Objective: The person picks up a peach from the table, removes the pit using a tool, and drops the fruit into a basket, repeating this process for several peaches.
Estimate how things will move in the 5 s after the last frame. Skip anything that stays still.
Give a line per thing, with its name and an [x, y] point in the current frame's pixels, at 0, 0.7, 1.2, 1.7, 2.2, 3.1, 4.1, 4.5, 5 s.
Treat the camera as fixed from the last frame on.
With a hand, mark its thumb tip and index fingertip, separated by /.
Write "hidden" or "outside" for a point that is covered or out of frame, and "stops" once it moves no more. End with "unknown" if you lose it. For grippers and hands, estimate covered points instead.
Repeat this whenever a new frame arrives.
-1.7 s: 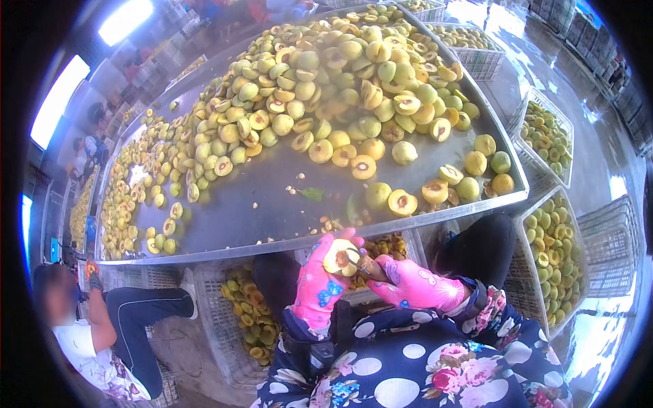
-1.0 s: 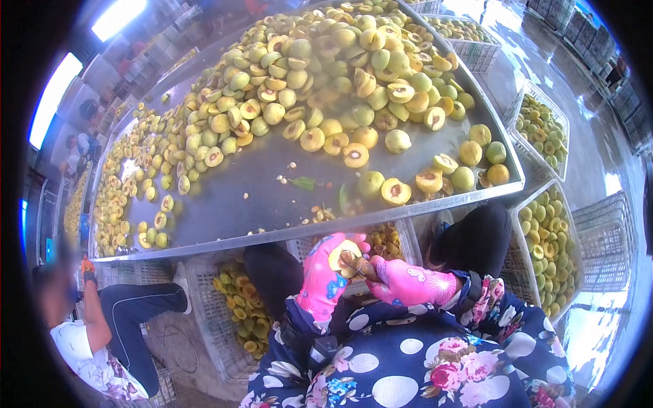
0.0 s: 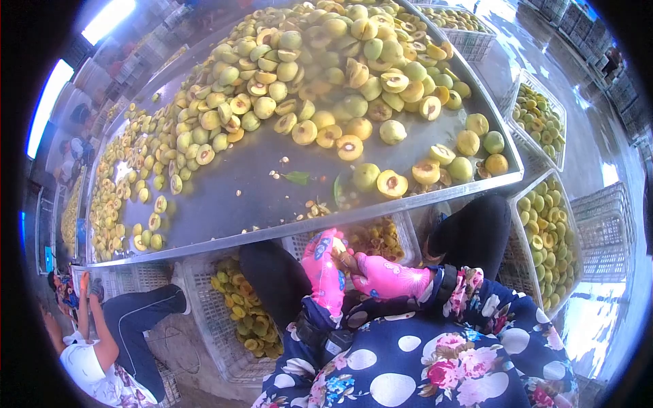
wooden-handled pitting tool: [347, 262] [347, 269] [371, 264] [393, 255] [381, 233] [375, 246] [371, 262] [364, 256] [356, 251]
yellow peach half: [349, 148] [349, 148] [349, 148] [351, 156] [353, 216] [352, 237] [362, 245] [357, 241] [348, 237]
left hand: [330, 235]/[333, 231] [325, 236]/[337, 233] [236, 226]/[227, 216] [349, 152]/[353, 142] [344, 207]/[351, 196] [331, 218]/[356, 211] [349, 223]/[369, 229] [337, 221]/[361, 224] [327, 220]/[349, 217]
right hand: [355, 279]/[358, 270] [353, 287]/[365, 297] [378, 280]/[383, 271] [400, 272]/[407, 270] [384, 254]/[382, 253] [375, 267]/[376, 266] [378, 281]/[378, 289] [373, 270]/[379, 287] [367, 273]/[366, 284]

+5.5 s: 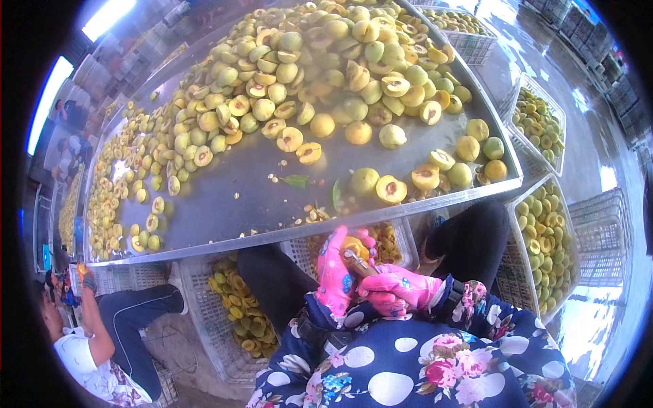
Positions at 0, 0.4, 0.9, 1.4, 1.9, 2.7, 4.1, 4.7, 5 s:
wooden-handled pitting tool: [358, 265] [363, 267] [374, 263] [383, 258] [391, 255] [371, 253] [365, 271] [377, 267] [386, 247]
yellow peach half: [308, 153] [308, 153] [308, 153] [308, 153] [324, 164] [346, 237] [246, 262] hidden hidden
yellow peach half: [290, 139] [290, 139] [290, 139] [290, 139] [290, 139] [290, 139] [290, 139] [291, 145] [295, 169]
left hand: [339, 228]/[362, 233] [337, 228]/[361, 238] [332, 232]/[348, 239] [224, 241]/[222, 239] [334, 157]/[329, 155] [324, 213]/[357, 209] [220, 249]/[239, 241] [289, 138]/[294, 116] [300, 162]/[294, 150]
right hand: [366, 285]/[366, 296] [369, 284]/[379, 293] [379, 274]/[384, 265] [385, 279]/[387, 273] [395, 271]/[402, 267] [374, 275]/[376, 269] [372, 287]/[377, 293] [384, 280]/[393, 273] [383, 263]/[383, 262]

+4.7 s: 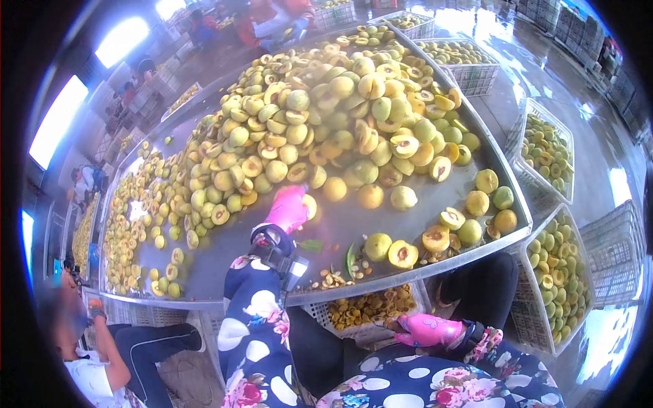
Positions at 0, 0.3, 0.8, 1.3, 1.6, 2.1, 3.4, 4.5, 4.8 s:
wooden-handled pitting tool: [391, 324] [397, 310] [401, 298] [393, 309] [394, 299] [390, 321] [378, 332] [367, 330] [365, 337]
yellow peach half: [305, 207] [310, 231] [374, 296] [373, 309] [372, 306] [353, 310] [365, 317] [360, 312] [357, 313]
left hand: [303, 205]/[307, 182] [315, 230]/[308, 217] [382, 307]/[378, 291] [377, 318]/[376, 300] [361, 321]/[369, 303] [332, 303]/[356, 296] [354, 307]/[368, 299] [351, 303]/[355, 297] [347, 307]/[353, 300]
right hand: [397, 337]/[406, 329] [394, 326]/[395, 324] [386, 319]/[393, 291] [378, 334]/[390, 298] [384, 320]/[388, 291] [387, 342]/[386, 328] [383, 348]/[385, 340] [373, 346]/[375, 345] [369, 353]/[376, 357]

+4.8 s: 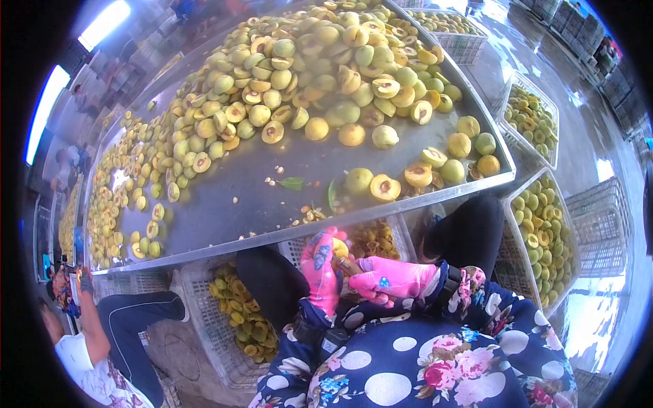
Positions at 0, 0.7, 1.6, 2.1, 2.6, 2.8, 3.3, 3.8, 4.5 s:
wooden-handled pitting tool: [348, 266] [341, 260] [360, 249] [364, 245] [375, 235] [365, 223] [359, 240] [361, 249] [352, 252]
yellow peach half: [339, 250] [333, 242] [292, 248] hidden hidden hidden hidden hidden hidden
yellow peach half: [272, 132] [272, 132] [272, 132] [272, 132] [291, 148] [304, 186] [327, 234] [335, 245] [339, 240]
left hand: [329, 237]/[335, 231] [318, 231]/[325, 221] [265, 231]/[291, 224] [227, 170]/[227, 173] [295, 146]/[294, 141] [306, 185]/[310, 169] [304, 216]/[330, 207] [310, 226]/[331, 211] [322, 229]/[331, 221]
right hand: [353, 285]/[361, 291] [345, 275]/[365, 287] [364, 265]/[369, 273] [366, 258]/[381, 267] [374, 248]/[372, 250] [364, 238]/[359, 239] [361, 263]/[363, 259] [364, 273]/[366, 267] [353, 271]/[357, 258]

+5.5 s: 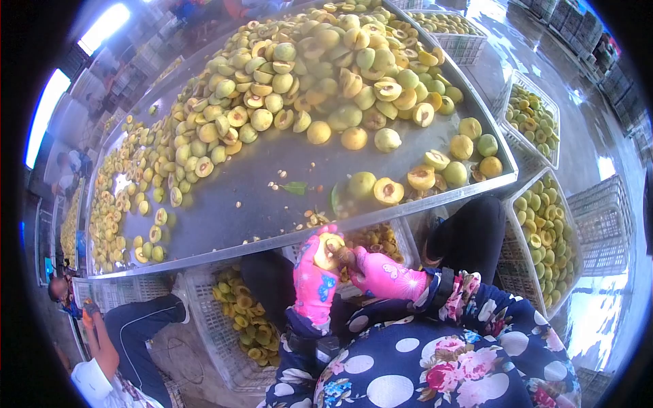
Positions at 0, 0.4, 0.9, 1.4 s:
wooden-handled pitting tool: [345, 256] [342, 261] [344, 268] [349, 274]
yellow peach half: [329, 251] [331, 250] [335, 256] [341, 262]
left hand: [309, 237]/[324, 228] [319, 237]/[321, 233] [326, 242]/[330, 239] [331, 249]/[341, 247]
right hand: [355, 275]/[357, 260] [347, 278]/[350, 267] [350, 288]/[345, 282] [358, 293]/[361, 295]

